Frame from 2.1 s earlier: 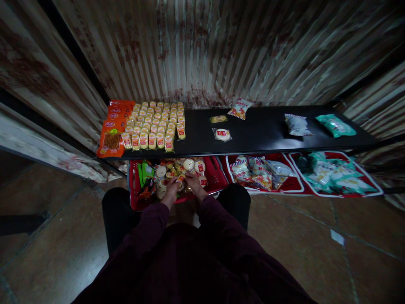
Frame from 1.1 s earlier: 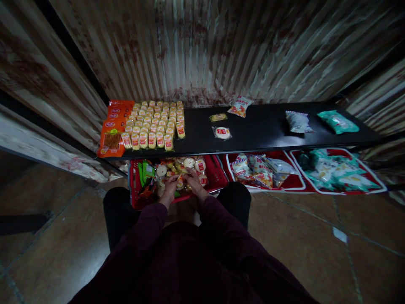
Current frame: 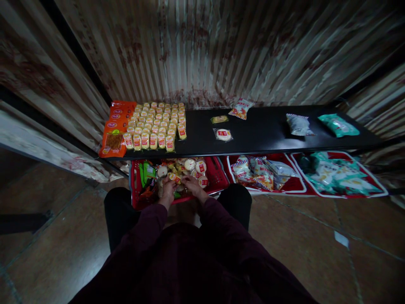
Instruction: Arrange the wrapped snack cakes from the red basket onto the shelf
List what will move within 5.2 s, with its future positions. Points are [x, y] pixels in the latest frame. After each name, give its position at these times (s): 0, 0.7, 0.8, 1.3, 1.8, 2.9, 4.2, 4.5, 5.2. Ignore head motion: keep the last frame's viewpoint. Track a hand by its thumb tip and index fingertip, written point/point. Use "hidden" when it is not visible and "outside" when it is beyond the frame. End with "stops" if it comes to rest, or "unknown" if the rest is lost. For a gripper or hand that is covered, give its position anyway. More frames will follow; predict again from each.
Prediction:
yellow wrapped snack cake with red label: [177, 180] [178, 176] [178, 175] [180, 173] [182, 171] [184, 175] [188, 168] [189, 165] [189, 150]
left hand: [177, 181]/[172, 175] [178, 178]/[175, 175] [178, 177]/[175, 173] [179, 174]/[176, 171] [182, 174]/[180, 172] unknown

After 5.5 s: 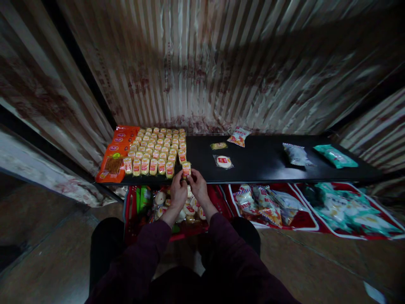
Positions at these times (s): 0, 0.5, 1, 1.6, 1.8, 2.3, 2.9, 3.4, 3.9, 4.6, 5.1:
yellow wrapped snack cake with red label: [187, 170] [185, 164] stops
left hand: [184, 181]/[185, 170] [183, 173]/[182, 164] [184, 169]/[183, 163] [183, 169]/[181, 162] [184, 170]/[182, 161] [185, 171]/[182, 162] [186, 172]/[184, 163] [186, 172]/[184, 163] [186, 172]/[184, 164] [186, 173]/[184, 166] [187, 177]/[187, 170]
right hand: [188, 175]/[189, 170] [186, 169]/[187, 164] [186, 170]/[186, 162] [186, 169]/[185, 163] [186, 169]/[185, 162] [185, 170]/[184, 162] [186, 171]/[185, 162] [187, 170]/[185, 162] [187, 171]/[185, 162] [188, 171]/[186, 162] [189, 176]/[187, 165]

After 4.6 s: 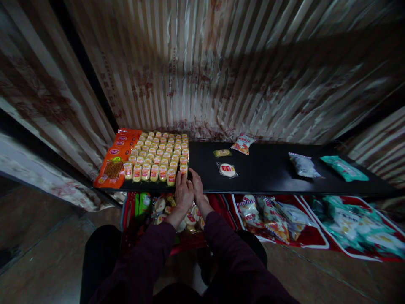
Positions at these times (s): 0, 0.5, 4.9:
right hand: [190, 179]/[188, 169] [191, 184]/[189, 172] [188, 224]/[186, 221]

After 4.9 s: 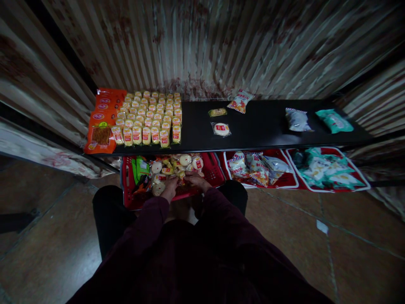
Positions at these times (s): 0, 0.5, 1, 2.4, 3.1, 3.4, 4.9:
yellow wrapped snack cake with red label: hidden [182, 171] [180, 168] [186, 161] stops
right hand: [184, 179]/[183, 177] [184, 173]/[185, 175] [183, 170]/[184, 172] [192, 164]/[190, 159] [190, 162]/[190, 156] [193, 162]/[188, 157] [194, 162]/[190, 158]

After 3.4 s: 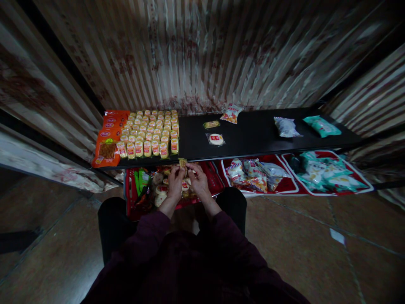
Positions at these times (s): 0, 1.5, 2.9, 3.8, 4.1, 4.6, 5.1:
yellow wrapped snack cake with red label: [183, 166] [184, 168] [180, 158] [177, 149] [177, 149] [175, 146] [175, 145]
left hand: [183, 169]/[183, 168] [182, 171]/[182, 168] [178, 168]/[181, 160] [176, 161]/[177, 151] stops
right hand: [189, 170]/[185, 166] [190, 170]/[187, 167] [182, 163]/[181, 159] [181, 154]/[179, 151] [179, 153]/[179, 147] [179, 150]/[178, 147] [179, 149]/[179, 149]

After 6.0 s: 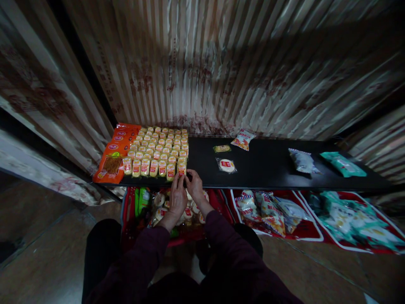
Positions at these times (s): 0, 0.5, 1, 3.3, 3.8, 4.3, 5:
left hand: [182, 188]/[185, 175] [180, 191]/[183, 178] [180, 197]/[183, 186] [174, 212]/[175, 207] [177, 212]/[177, 204] unknown
right hand: [186, 176]/[185, 172] [186, 179]/[188, 175] [188, 186]/[188, 182] unknown

